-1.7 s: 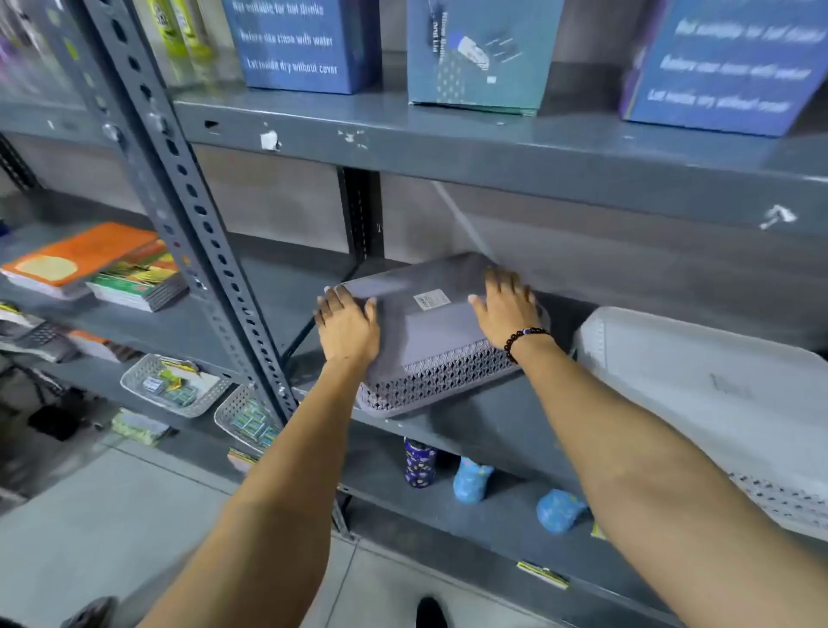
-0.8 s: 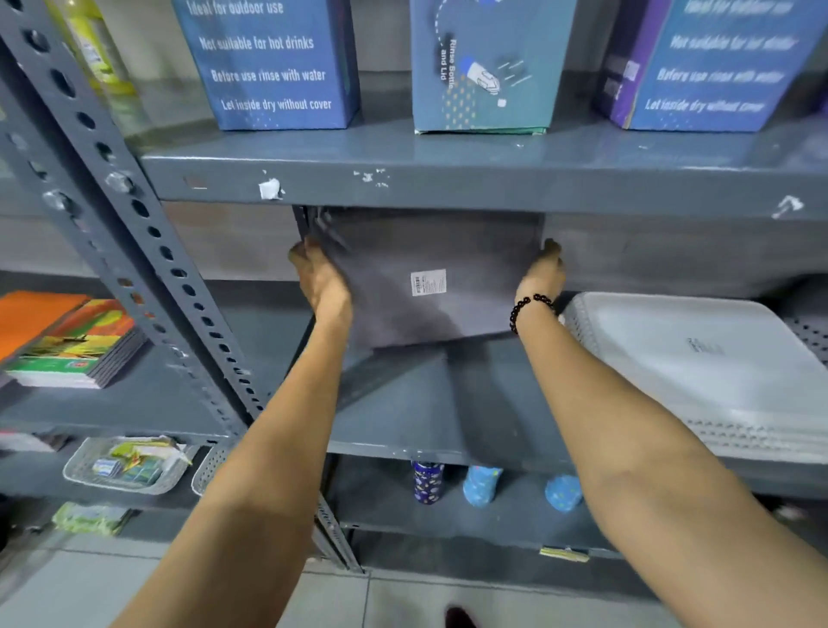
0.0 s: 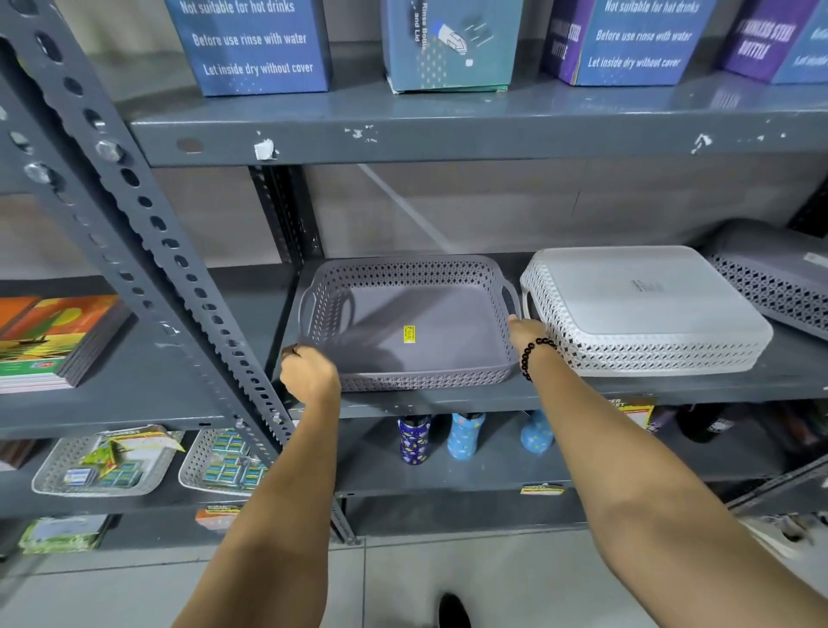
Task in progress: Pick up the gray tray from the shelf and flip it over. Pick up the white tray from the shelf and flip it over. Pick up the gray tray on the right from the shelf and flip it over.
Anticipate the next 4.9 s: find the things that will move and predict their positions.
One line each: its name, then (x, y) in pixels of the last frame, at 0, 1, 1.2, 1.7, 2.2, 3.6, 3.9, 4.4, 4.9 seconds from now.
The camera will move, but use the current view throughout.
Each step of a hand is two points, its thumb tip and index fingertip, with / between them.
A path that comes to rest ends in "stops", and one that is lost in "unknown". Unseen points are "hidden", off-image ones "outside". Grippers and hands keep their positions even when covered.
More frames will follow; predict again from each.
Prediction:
gray perforated plastic tray: (409, 324) (381, 327) stops
white perforated plastic tray: (644, 308) (644, 308) (645, 309) (643, 293) (640, 288) (619, 310) stops
gray perforated plastic tray: (776, 272) (776, 272) (776, 272) (776, 272) (776, 272) (776, 272) (777, 293) (760, 305) (795, 253)
left hand: (295, 353)/(300, 353) (558, 261)/(541, 255) (566, 266)/(544, 271) (562, 250)/(541, 272) (539, 273)/(532, 277) (716, 269)/(688, 249) (813, 232)/(764, 218) (785, 231)/(727, 241) (767, 200)/(740, 221)
right hand: (516, 316)/(521, 331) (668, 275)/(674, 266) (718, 281)/(722, 275) (737, 250)/(729, 266) (740, 262)/(720, 270) outside outside outside outside

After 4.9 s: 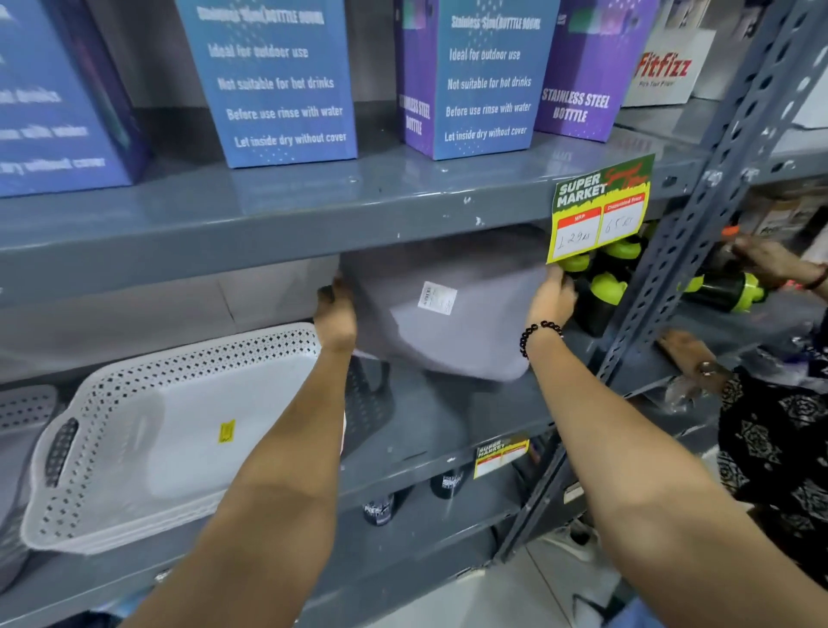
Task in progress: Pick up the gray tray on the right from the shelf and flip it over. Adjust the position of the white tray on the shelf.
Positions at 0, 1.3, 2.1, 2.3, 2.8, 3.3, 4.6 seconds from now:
white perforated plastic tray: (194, 434) (194, 434) (194, 434) (208, 429) (215, 427) stops
gray perforated plastic tray: (442, 304) (454, 361) (440, 369) stops
left hand: (338, 274)/(346, 292) (350, 379)/(340, 362) (7, 443)/outside outside (38, 446)/(49, 429) (33, 442)/(49, 418) (42, 447)/(56, 419)
right hand: (552, 264)/(546, 280) (552, 357)/(557, 360) (339, 352)/(350, 340) (319, 364)/(342, 344) (329, 368)/(343, 348) (342, 362)/(336, 360) (345, 379)/(339, 343)

